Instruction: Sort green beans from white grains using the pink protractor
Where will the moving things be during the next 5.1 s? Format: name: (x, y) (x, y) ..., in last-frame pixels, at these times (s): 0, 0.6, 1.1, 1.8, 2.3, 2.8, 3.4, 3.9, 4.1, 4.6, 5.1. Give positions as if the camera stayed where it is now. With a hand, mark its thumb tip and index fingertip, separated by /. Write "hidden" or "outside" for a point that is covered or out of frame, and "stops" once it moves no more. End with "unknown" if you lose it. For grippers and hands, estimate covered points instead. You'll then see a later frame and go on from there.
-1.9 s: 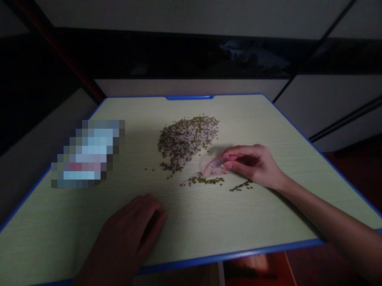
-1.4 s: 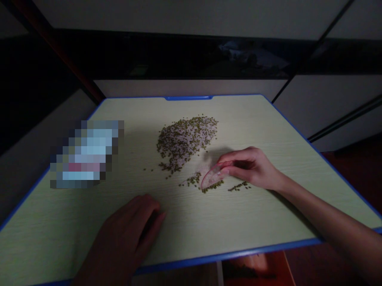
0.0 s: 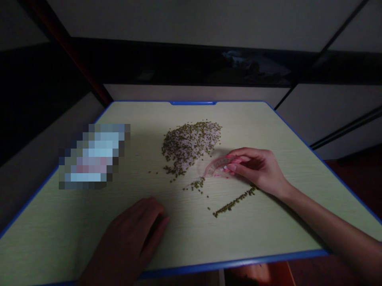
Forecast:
pink protractor: (218, 168) (214, 168) (220, 170) (217, 173) (217, 169) (214, 169) (215, 173) (219, 176) (218, 175) (216, 176) (217, 181)
right hand: (228, 170)/(226, 162) (222, 167)/(217, 161) (227, 169)/(223, 162) (223, 172)/(219, 167) (224, 168)/(221, 162) (222, 168)/(218, 163) (223, 171)/(218, 167) (227, 174)/(222, 172) (226, 173)/(222, 171) (224, 174)/(220, 172) (226, 177)/(220, 175)

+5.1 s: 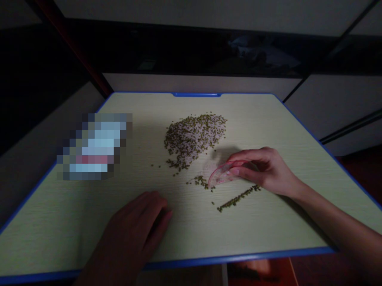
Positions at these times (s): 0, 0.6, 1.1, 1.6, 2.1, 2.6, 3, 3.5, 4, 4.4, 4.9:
pink protractor: (221, 175) (220, 169) (219, 172) (218, 171) (216, 169) (218, 165) (218, 166) (215, 166) (214, 168) stops
left hand: (170, 211)/(168, 215) (169, 213)/(167, 216) (169, 213)/(167, 217) (168, 211)/(168, 214) (166, 211)/(168, 207) (168, 213)/(169, 209) (167, 213)/(169, 211) stops
right hand: (231, 171)/(225, 169) (230, 167)/(225, 163) (228, 171)/(222, 168) (226, 171)/(221, 166) (224, 170)/(220, 167) (229, 166)/(223, 161) (226, 165)/(221, 161) (224, 167)/(218, 164) (223, 168)/(218, 165) stops

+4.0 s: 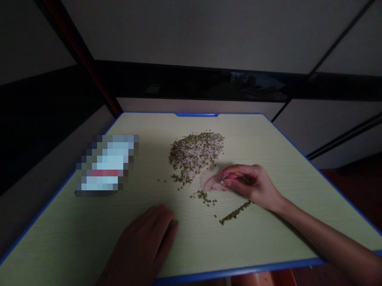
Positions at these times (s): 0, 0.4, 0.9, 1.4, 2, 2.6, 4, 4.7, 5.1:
pink protractor: (215, 182) (216, 185) (214, 183) (214, 184) (214, 185) (215, 187) (217, 185) (222, 177) (211, 180)
right hand: (224, 182)/(219, 180) (224, 184)/(219, 181) (223, 183)/(218, 181) (223, 184)/(217, 182) (223, 185)/(218, 183) (224, 186)/(218, 185) (226, 183)/(221, 181) (229, 173)/(223, 170) (220, 178)/(214, 176)

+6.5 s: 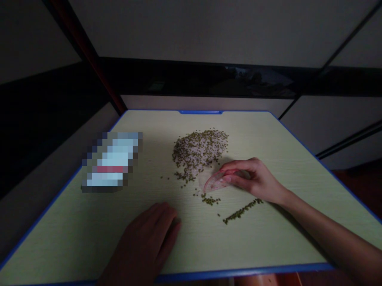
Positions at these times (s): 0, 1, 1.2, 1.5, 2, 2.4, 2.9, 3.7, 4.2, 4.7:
pink protractor: (215, 182) (210, 187) (209, 189) (210, 198) (216, 213) (220, 216) (212, 188) (209, 180) (211, 185) (212, 187)
small bunch of green beans: (242, 211) (242, 211) (242, 211) (242, 211) (231, 218) stops
right hand: (224, 178)/(217, 176) (219, 183)/(212, 182) (217, 184)/(210, 183) (216, 192)/(210, 191) (220, 204)/(213, 207) (222, 207)/(216, 208) (217, 188)/(215, 184) (216, 180)/(213, 173) (217, 183)/(212, 179) (219, 185)/(214, 181)

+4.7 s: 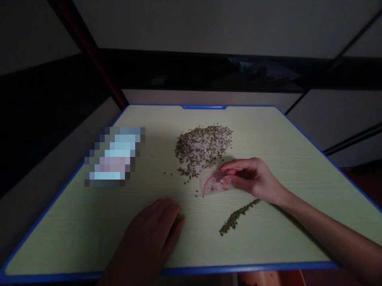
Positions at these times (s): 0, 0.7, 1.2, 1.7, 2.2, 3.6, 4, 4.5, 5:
pink protractor: (215, 184) (212, 185) (213, 181) (212, 183) (207, 181) (221, 217) (226, 219) (244, 197) (231, 273)
small bunch of green beans: (236, 216) (236, 216) (236, 216) (236, 216) (236, 216) (236, 216) (237, 220) (247, 217) (247, 217)
right hand: (223, 182)/(218, 177) (220, 184)/(215, 181) (220, 180)/(217, 175) (220, 182)/(215, 177) (215, 182)/(209, 178) (225, 204)/(217, 210) (229, 208)/(222, 213) (256, 194)/(244, 191) outside

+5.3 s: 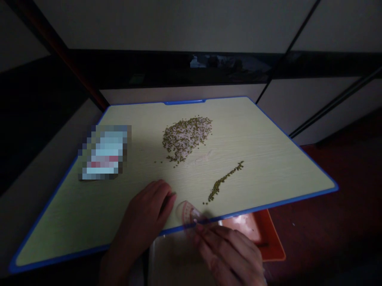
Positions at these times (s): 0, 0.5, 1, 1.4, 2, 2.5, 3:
pink protractor: (192, 216) (194, 208) (206, 198) (217, 191) (231, 185) (201, 190) (209, 174)
small bunch of green beans: (223, 180) (223, 180) (225, 178) (229, 179) (237, 174) stops
right hand: (205, 243)/(195, 243) (202, 230)/(192, 235) (213, 216)/(204, 219) (221, 209)/(214, 203) (236, 200)/(228, 193) (207, 205)/(200, 213) (212, 187)/(205, 186)

